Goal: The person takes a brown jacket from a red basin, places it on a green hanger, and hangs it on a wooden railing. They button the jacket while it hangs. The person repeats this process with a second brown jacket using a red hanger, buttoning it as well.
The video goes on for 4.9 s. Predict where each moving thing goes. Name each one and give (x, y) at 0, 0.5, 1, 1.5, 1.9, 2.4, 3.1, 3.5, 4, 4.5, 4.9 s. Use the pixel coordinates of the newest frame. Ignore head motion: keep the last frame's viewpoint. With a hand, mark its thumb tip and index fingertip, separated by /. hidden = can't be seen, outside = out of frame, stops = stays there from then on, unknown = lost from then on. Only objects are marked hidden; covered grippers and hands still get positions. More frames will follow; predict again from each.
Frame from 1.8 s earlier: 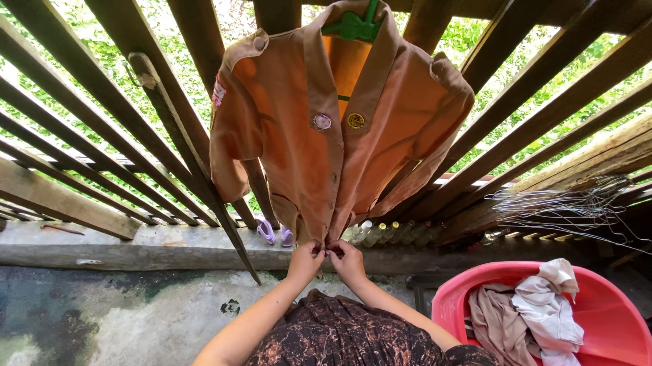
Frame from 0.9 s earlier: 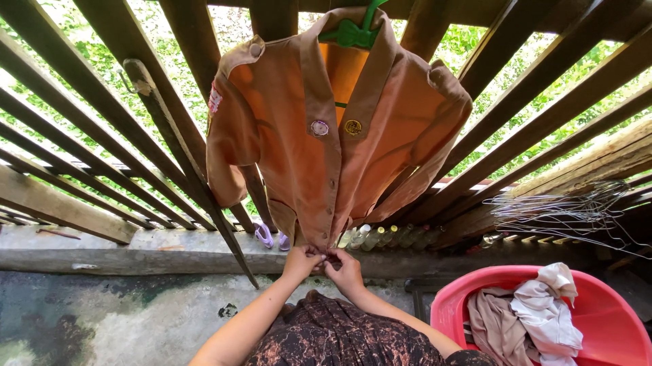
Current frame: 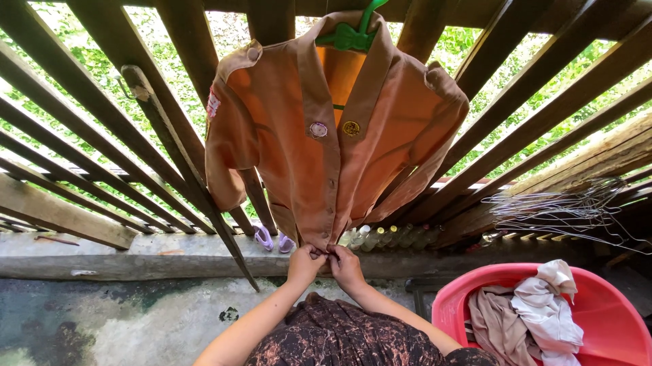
brown jacket with badges: (328, 140) (328, 140) (329, 139) (332, 138) (333, 139) (331, 139) (338, 132) (345, 129) (382, 136) (352, 201) (338, 211)
green plastic hanger: (347, 38) (347, 38) (347, 38) (347, 38) (347, 38) (347, 38) (355, 35) (360, 29) (433, 27) (389, 145) (353, 168)
left hand: (325, 256)/(322, 256) (327, 255)/(323, 255) (326, 247)/(324, 244) (326, 244)/(321, 242) (331, 248)/(320, 240) (329, 261)/(325, 250) (325, 247)/(325, 246) (308, 247)/(307, 248) (292, 224)/(289, 219) (246, 190)/(247, 194) (218, 218)/(235, 204)
right hand: (330, 256)/(326, 249) (332, 253)/(328, 249) (328, 252)/(326, 247) (329, 252)/(328, 249) (330, 251)/(329, 248) (331, 258)/(334, 254) (424, 80)/(446, 55) (433, 51)/(446, 54) (508, 72)/(525, 65) (454, 147)/(472, 133) (421, 152)/(435, 140)

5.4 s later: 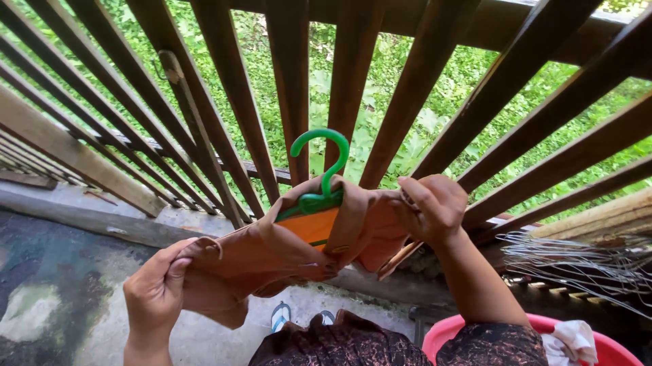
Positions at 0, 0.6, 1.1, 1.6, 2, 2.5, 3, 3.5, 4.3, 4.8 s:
brown jacket with badges: (306, 249) (272, 272) (204, 316) outside outside outside outside outside outside outside
green plastic hanger: (318, 201) (243, 254) (174, 294) (83, 328) (33, 343) (10, 329) outside outside outside outside
long wooden pole with hook: (209, 158) (209, 158) (209, 158) (209, 158) (332, 163) (280, 186) (204, 320) (185, 306) (177, 296) (170, 297)
left hand: (184, 258)/(191, 242) (215, 284)/(202, 292) (154, 339)/(132, 359) outside outside outside outside outside outside outside
right hand: (392, 198)/(401, 183) (311, 223)/(301, 214) (302, 152)/(317, 141) (324, 143)/(340, 137) (329, 150)/(336, 147) (282, 213)/(278, 204) (235, 345)/(231, 322) (221, 335)/(223, 312) (215, 330)/(217, 306) (203, 334)/(211, 307)

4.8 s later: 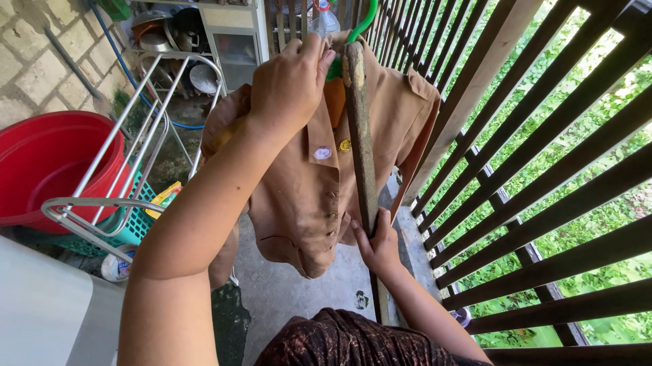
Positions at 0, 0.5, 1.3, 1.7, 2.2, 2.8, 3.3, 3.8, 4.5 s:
brown jacket with badges: (321, 168) (335, 143) (325, 72) (302, 24) hidden hidden hidden hidden hidden
green plastic hanger: (337, 63) (359, 14) hidden hidden hidden hidden hidden hidden hidden
long wooden pole with hook: (367, 188) (385, 165) (377, 161) (375, 136) (390, 108) (387, 77) (379, 69) (386, 74) (390, 135)
left hand: (332, 53)/(316, 52) (392, 242)/(368, 202) (389, 133)/(384, 121) (377, 35)/(354, 11) (394, 170)/(388, 166) (403, 123)/(394, 119) (397, 112)/(390, 109) (402, 115)/(396, 103) (358, 106)/(366, 104)
right hand: (355, 224)/(372, 219) (366, 197)/(388, 191) (367, 288)/(384, 259) (367, 245)/(370, 251) (370, 116)/(377, 130) (369, 33)/(379, 33) (357, 13)/(368, 20) (364, 13)/(374, 18) (370, 190)/(376, 202)

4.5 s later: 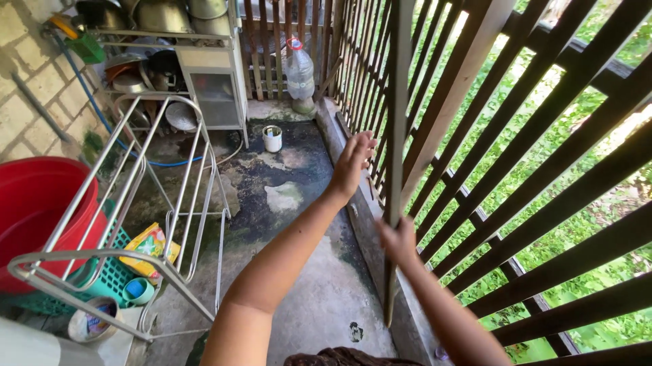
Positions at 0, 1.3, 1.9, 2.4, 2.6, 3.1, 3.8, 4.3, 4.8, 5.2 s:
long wooden pole with hook: (395, 163) (535, 319) outside outside outside outside stops
left hand: (364, 136)/(371, 132) (355, 324)/(356, 313) outside outside outside outside outside outside outside outside
right hand: (374, 219)/(380, 232) (477, 356)/(488, 365) outside outside outside outside outside outside outside outside

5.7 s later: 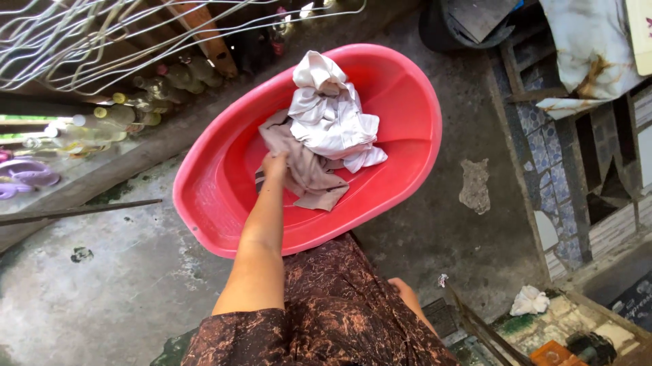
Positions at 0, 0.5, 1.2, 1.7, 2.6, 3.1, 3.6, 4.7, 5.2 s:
brown jacket with striped cuffs: (304, 168) (324, 187) (174, 216) (364, 93) (248, 217) (243, 229) (229, 222) (213, 197) (186, 193)
left hand: (288, 151)/(278, 151) (329, 225)/(336, 206) (192, 257)/(109, 245) (222, 165)/(207, 148) (202, 201)/(177, 177) (185, 222)/(179, 215) (154, 236)/(146, 223) (181, 204)/(184, 186) (146, 204)/(147, 185)
right hand: (389, 288)/(383, 282) (378, 185)/(371, 162) (117, 283)/(65, 295) outside (250, 200)/(224, 196) (206, 245)/(212, 234) (244, 122)/(216, 114) outside outside

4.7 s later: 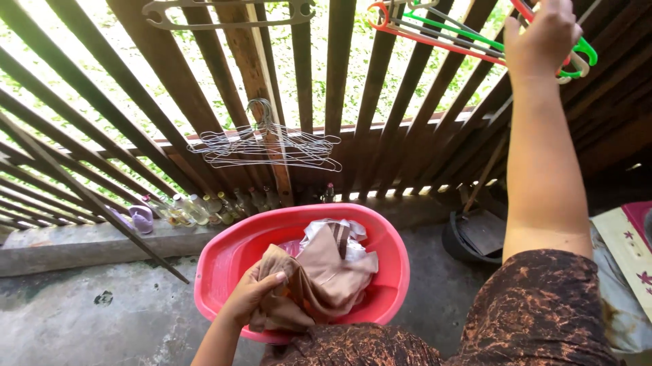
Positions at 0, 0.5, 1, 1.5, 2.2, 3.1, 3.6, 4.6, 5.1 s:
brown jacket with striped cuffs: (306, 280) (289, 268) (269, 285) (215, 289) (119, 365) outside outside outside outside
red plastic hanger: (479, 36) (475, 44) (509, 96) (311, 286) (240, 289) outside outside hidden hidden
left hand: (283, 274)/(286, 262) (261, 262)/(263, 250) (227, 269)/(230, 249) (202, 256)/(189, 244) (202, 334)/(187, 293) outside outside outside outside
right hand: (510, 15)/(537, 6) (508, 23)/(511, 23) (490, 118)/(505, 106) (324, 285)/(322, 278) (242, 274)/(238, 268) outside outside outside outside

